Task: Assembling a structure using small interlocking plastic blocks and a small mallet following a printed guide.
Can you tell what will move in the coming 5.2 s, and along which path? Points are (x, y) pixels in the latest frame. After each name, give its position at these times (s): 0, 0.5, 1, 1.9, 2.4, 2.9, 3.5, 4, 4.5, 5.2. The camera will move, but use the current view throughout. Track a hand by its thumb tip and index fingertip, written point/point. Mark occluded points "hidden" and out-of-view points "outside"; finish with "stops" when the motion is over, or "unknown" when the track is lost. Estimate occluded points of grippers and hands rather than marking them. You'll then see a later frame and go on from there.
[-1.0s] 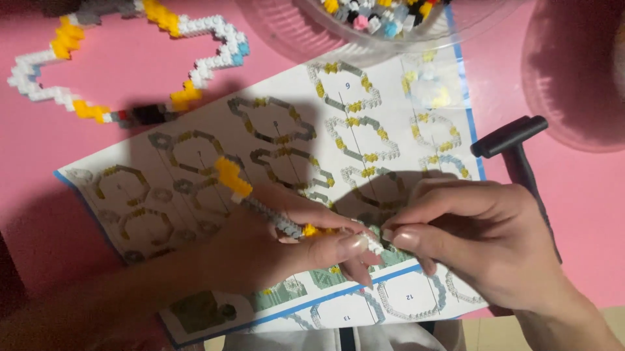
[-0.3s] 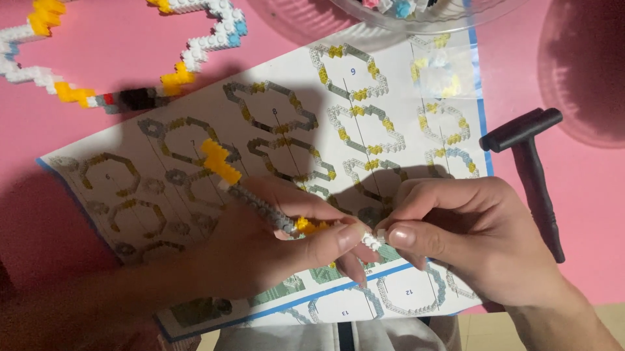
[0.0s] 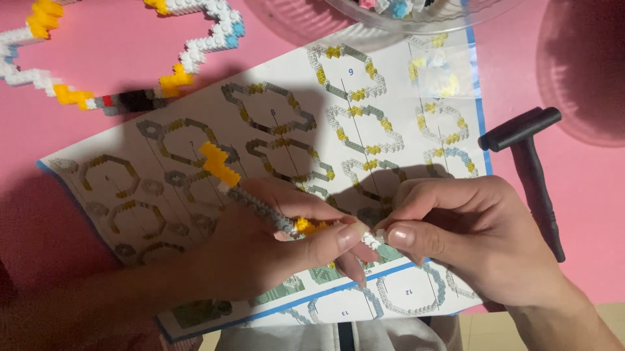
yellow, gray and white block strip: (281, 221) (281, 225) (284, 225) (293, 226) (278, 237) (275, 249) (280, 236) (278, 236) (279, 234) (291, 236)
left hand: (358, 230)/(374, 257) (359, 232)/(373, 255) (352, 244)/(367, 251) (373, 241)/(380, 237) (364, 274)/(374, 260) (353, 286)/(368, 275) (354, 269)/(366, 266) (351, 267)/(364, 263) (350, 263)/(365, 262) (360, 265)/(366, 248)

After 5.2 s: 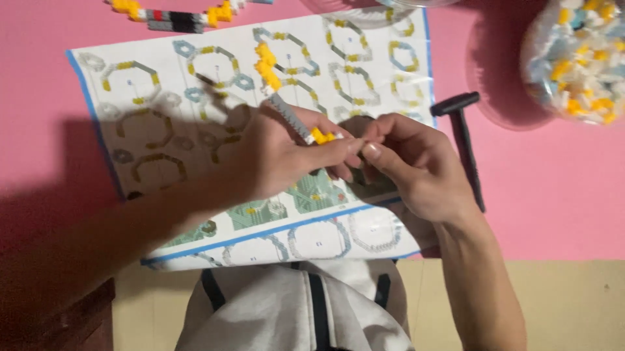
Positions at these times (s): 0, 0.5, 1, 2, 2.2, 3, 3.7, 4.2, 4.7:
yellow, gray and white block strip: (301, 131) (291, 129) (298, 129) (294, 99) (290, 99) (284, 99) (277, 102) (279, 91) (286, 84)
tiny white block: hidden hidden (361, 148) (367, 110) (363, 116) (366, 118) (360, 129) (356, 130) (354, 136)
left hand: (352, 149)/(353, 151) (355, 149)/(356, 153) (355, 151)/(354, 162) (354, 108)/(359, 118) (357, 109)/(358, 121) (349, 127)/(357, 127) (342, 142)/(343, 134) (333, 120)/(344, 133) (333, 115)/(341, 141)
right hand: (362, 144)/(363, 146) (362, 148)/(364, 148) (366, 153)/(360, 152) (365, 118)/(369, 112) (367, 120)/(369, 115) (373, 118)/(375, 115) (360, 147)/(360, 125) (362, 137)/(351, 121) (357, 146)/(353, 129)

